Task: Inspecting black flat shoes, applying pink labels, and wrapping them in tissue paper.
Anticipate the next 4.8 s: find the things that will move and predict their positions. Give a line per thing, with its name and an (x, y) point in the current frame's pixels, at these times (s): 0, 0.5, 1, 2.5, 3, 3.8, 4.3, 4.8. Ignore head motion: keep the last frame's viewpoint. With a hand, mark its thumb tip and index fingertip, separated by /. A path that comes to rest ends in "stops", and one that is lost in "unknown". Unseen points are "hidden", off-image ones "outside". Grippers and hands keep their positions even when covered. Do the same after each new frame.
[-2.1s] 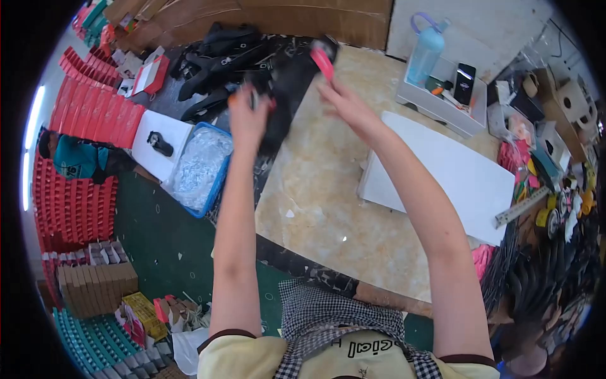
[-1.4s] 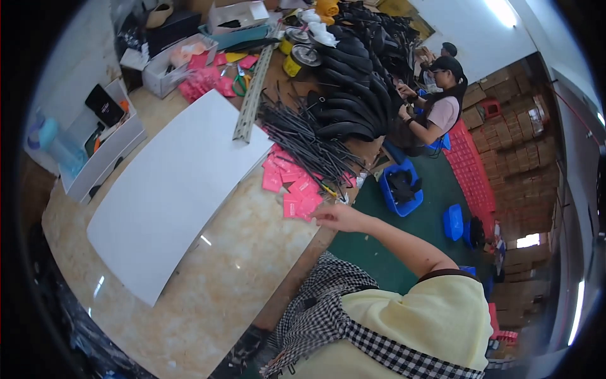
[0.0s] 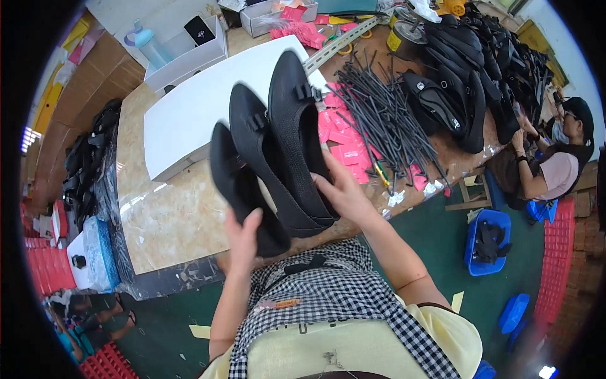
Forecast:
black flat shoe with buckle: (298, 128) (274, 188) (261, 175) stops
black flat shoe with buckle: (268, 161) (222, 178) stops
black flat shoe with buckle: (244, 189) (202, 224) stops
pink label tag: hidden hidden hidden (334, 174) (306, 224) (328, 180) (321, 179) (294, 216)
left hand: (256, 209)/(245, 192) (202, 255)/(202, 247) (243, 329)/(246, 331) (225, 304)/(231, 307) (301, 223)/(299, 213) (270, 217)/(268, 208) (270, 205)/(266, 204) (268, 198)/(273, 195)
right hand: (309, 174)/(309, 145) (308, 198)/(309, 187) (384, 308)/(383, 306) (361, 157)/(365, 135) (312, 188)/(304, 187) (285, 195)/(279, 191) (285, 200)/(278, 193) (285, 204)/(281, 200)

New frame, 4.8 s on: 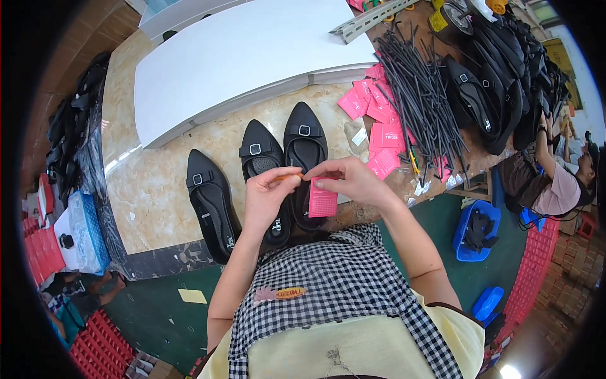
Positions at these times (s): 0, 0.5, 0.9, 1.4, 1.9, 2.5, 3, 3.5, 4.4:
pink label tag: (323, 198) (309, 191) (311, 198) (312, 197) (312, 197) (313, 196) (311, 201) (314, 201) (313, 191)
left hand: (294, 174)/(299, 171) (298, 179)/(299, 177) (299, 180)/(299, 176) (299, 181)/(300, 178) (298, 178)/(299, 177) (299, 178)/(300, 175) (299, 178)/(299, 177) (302, 178)/(302, 174) (275, 199)/(276, 190)
right hand: (315, 184)/(308, 178) (314, 172)/(311, 168) (312, 175)/(307, 172) (311, 175)/(307, 172) (310, 177)/(307, 173) (310, 175)/(307, 171) (307, 179)/(307, 176) (310, 179)/(309, 177) (412, 120)/(409, 115)

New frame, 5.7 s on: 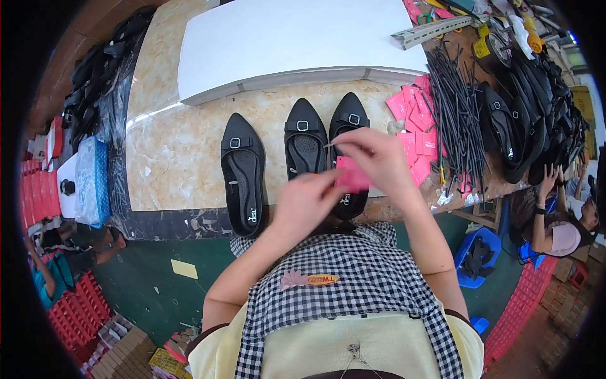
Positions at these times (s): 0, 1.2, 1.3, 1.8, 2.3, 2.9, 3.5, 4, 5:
pink label tag: (352, 174) (331, 196) (329, 198) (310, 193) (310, 196) (314, 191) (308, 167) stops
pink label tag: hidden hidden hidden hidden hidden hidden (397, 155) (357, 170) (355, 234)
left hand: (341, 189)/(341, 180) (285, 174)/(286, 178) (279, 166)/(286, 178) (291, 173)/(293, 170) (293, 173)/(294, 173) (293, 168)/(294, 163) (334, 170)/(339, 162) (344, 162)/(343, 155) (362, 222)/(361, 221)
right hand: (347, 144)/(345, 138) (309, 180)/(314, 175) (304, 190)/(306, 187) (308, 174)/(306, 169) (304, 176)/(303, 171) (319, 169)/(317, 159) (395, 151)/(401, 139) (395, 178)/(399, 164) (380, 181)/(372, 177)

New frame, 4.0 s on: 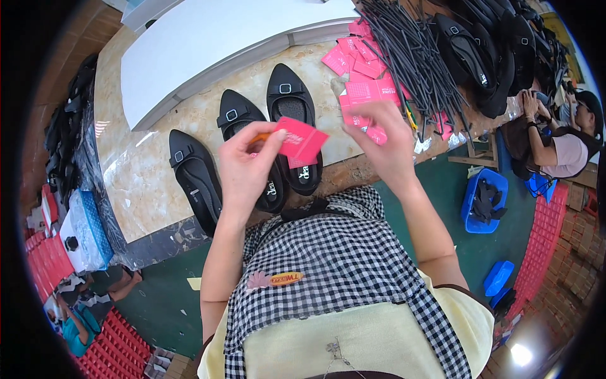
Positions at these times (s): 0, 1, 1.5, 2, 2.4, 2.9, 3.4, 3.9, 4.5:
pink label tag: (300, 139) (321, 208) (311, 188) (287, 176) (290, 178) (312, 168) (352, 173) (253, 157) (238, 131)
left hand: (283, 135)/(281, 129) (322, 194)/(324, 192) (302, 182)/(303, 177) (282, 166)/(283, 161) (287, 170)/(286, 166) (309, 158)/(309, 153) (353, 155)/(347, 141) (207, 196)/(202, 194) (207, 201)/(201, 196)
right hand: (345, 136)/(344, 120) (325, 143)/(316, 142) (304, 160)/(296, 152) (396, 174)/(397, 173) (380, 64)/(389, 70) (435, 67)/(430, 63) (362, 116)/(357, 111) (248, 148)/(235, 143) (209, 177)/(208, 176)

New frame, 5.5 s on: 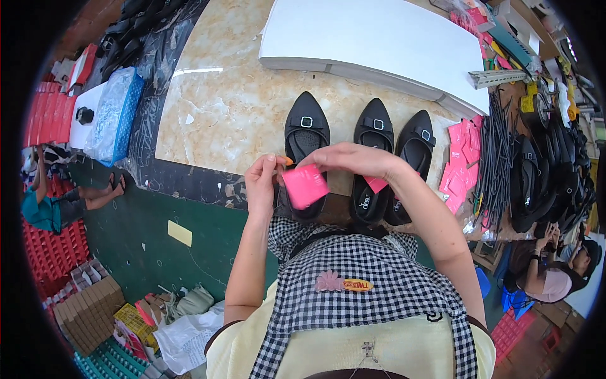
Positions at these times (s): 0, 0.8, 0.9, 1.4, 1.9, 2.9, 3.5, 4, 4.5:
pink label tag: (304, 186) (309, 180) (309, 180) (314, 184) (316, 183) (344, 151) stops
white tissue paper sheet: (374, 43) (374, 43) (374, 43) (374, 43) (374, 43) (379, 41) (404, 176) (393, 139) (416, 133)
left hand: (272, 154)/(285, 162) (297, 164)/(299, 164) (296, 163)/(298, 163) (300, 166)/(299, 165) (297, 163)/(297, 161) (385, 40)/(387, 25) (417, 136)/(418, 123) (416, 223)/(411, 195) (443, 85)/(449, 62)
right hand: (314, 157)/(299, 169) (311, 160)/(307, 156) (310, 160)/(306, 155) (309, 158)/(305, 155) (306, 161)/(306, 155) (430, 186)/(442, 164) (418, 187)/(448, 142) (404, 142)/(405, 121) (427, 153)/(439, 133)

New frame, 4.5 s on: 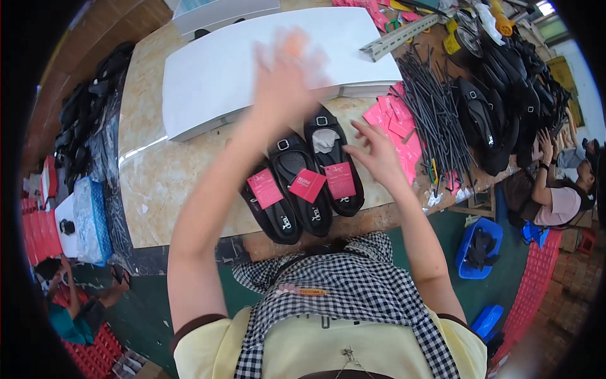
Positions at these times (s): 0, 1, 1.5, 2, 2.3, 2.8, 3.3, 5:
black flat shoe with buckle: (270, 199) (270, 199) (270, 199) (270, 199) (270, 199) (270, 199) (270, 199) (253, 148)
white tissue paper sheet: (275, 64) (319, 133) (289, 163) (286, 156) stops
white tissue paper sheet: hidden (262, 68) (262, 68) (264, 65) (323, 149) (270, 167) (242, 190) (244, 126)
left hand: (326, 80)/(322, 54) (320, 192)/(309, 177) (338, 231)/(320, 201) (266, 59)/(255, 47) (356, 191)/(351, 184) (230, 170)/(238, 161) (317, 237)/(294, 215) (224, 175)/(262, 157)
right hand: (348, 150)/(353, 125) (316, 154)/(314, 127) (297, 157)/(296, 129) (332, 177)/(330, 151) (369, 151)/(360, 134) (277, 183)/(266, 146) (251, 191)/(243, 181) (295, 175)/(291, 166)

